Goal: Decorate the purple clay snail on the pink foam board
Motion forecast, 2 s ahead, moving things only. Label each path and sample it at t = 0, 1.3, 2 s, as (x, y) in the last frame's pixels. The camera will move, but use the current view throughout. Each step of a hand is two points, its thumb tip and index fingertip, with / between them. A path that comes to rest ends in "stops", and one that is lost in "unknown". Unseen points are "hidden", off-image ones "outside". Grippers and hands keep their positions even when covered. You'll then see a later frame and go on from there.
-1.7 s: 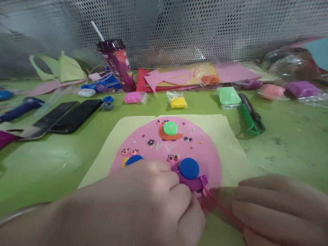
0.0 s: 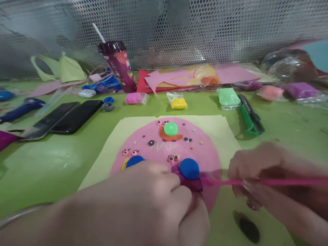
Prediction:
pink plastic sculpting tool: (261, 182) (240, 162) (246, 167)
left hand: (178, 203)/(182, 213) (180, 208)/(178, 219) (180, 203)/(180, 218)
right hand: (244, 178)/(237, 184) (224, 156)/(224, 173) (231, 164)/(231, 178)

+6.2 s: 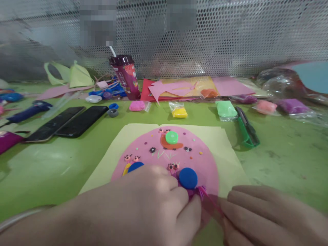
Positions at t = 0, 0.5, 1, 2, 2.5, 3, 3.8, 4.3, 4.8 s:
pink plastic sculpting tool: (219, 210) (261, 183) (261, 202) (259, 204) (241, 205) (225, 206) (222, 204) (225, 207) (224, 208)
right hand: (233, 213)/(227, 228) (249, 177)/(235, 179) (244, 192)/(235, 204) (243, 189)/(223, 189) unknown

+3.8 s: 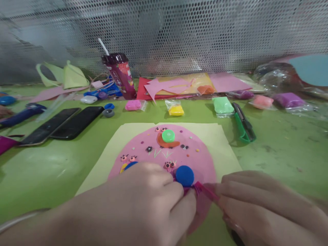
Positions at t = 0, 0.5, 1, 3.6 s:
left hand: (185, 205)/(181, 209) (182, 202)/(177, 216) (180, 206)/(176, 220) unknown
right hand: (253, 215)/(224, 210) (267, 215)/(235, 224) (266, 214)/(232, 229) unknown

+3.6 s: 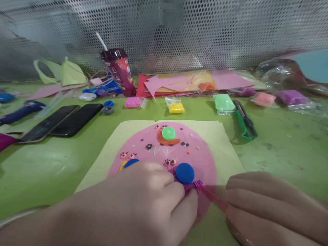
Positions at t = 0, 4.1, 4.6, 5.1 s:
pink plastic sculpting tool: hidden (224, 206) (228, 203) (231, 197)

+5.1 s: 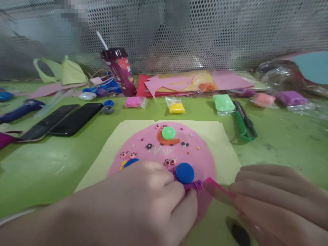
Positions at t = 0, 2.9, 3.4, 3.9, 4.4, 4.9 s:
pink plastic sculpting tool: (231, 197) hidden hidden hidden (229, 155) (229, 120)

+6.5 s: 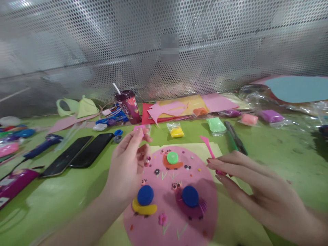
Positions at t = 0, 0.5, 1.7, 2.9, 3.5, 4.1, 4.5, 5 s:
pink plastic sculpting tool: (213, 157) (217, 153) (216, 148) (217, 152) (218, 164) (218, 181) stops
small bit of pink clay: (142, 127) (140, 129) hidden (162, 143) (157, 138) (151, 131) (157, 131) (157, 133)
left hand: (144, 130)/(147, 133) (144, 130)/(146, 130) (146, 136)/(146, 134) (163, 145)/(166, 146) (170, 147)/(172, 158) (153, 129)/(158, 141) (157, 130)/(160, 142) (159, 132)/(164, 139)
right hand: (225, 173)/(212, 167) (217, 156)/(210, 150) (217, 147)/(216, 151) (219, 151)/(209, 148) (179, 163)/(167, 155) (152, 130)/(148, 135) (162, 130)/(158, 133) (164, 133)/(158, 134)

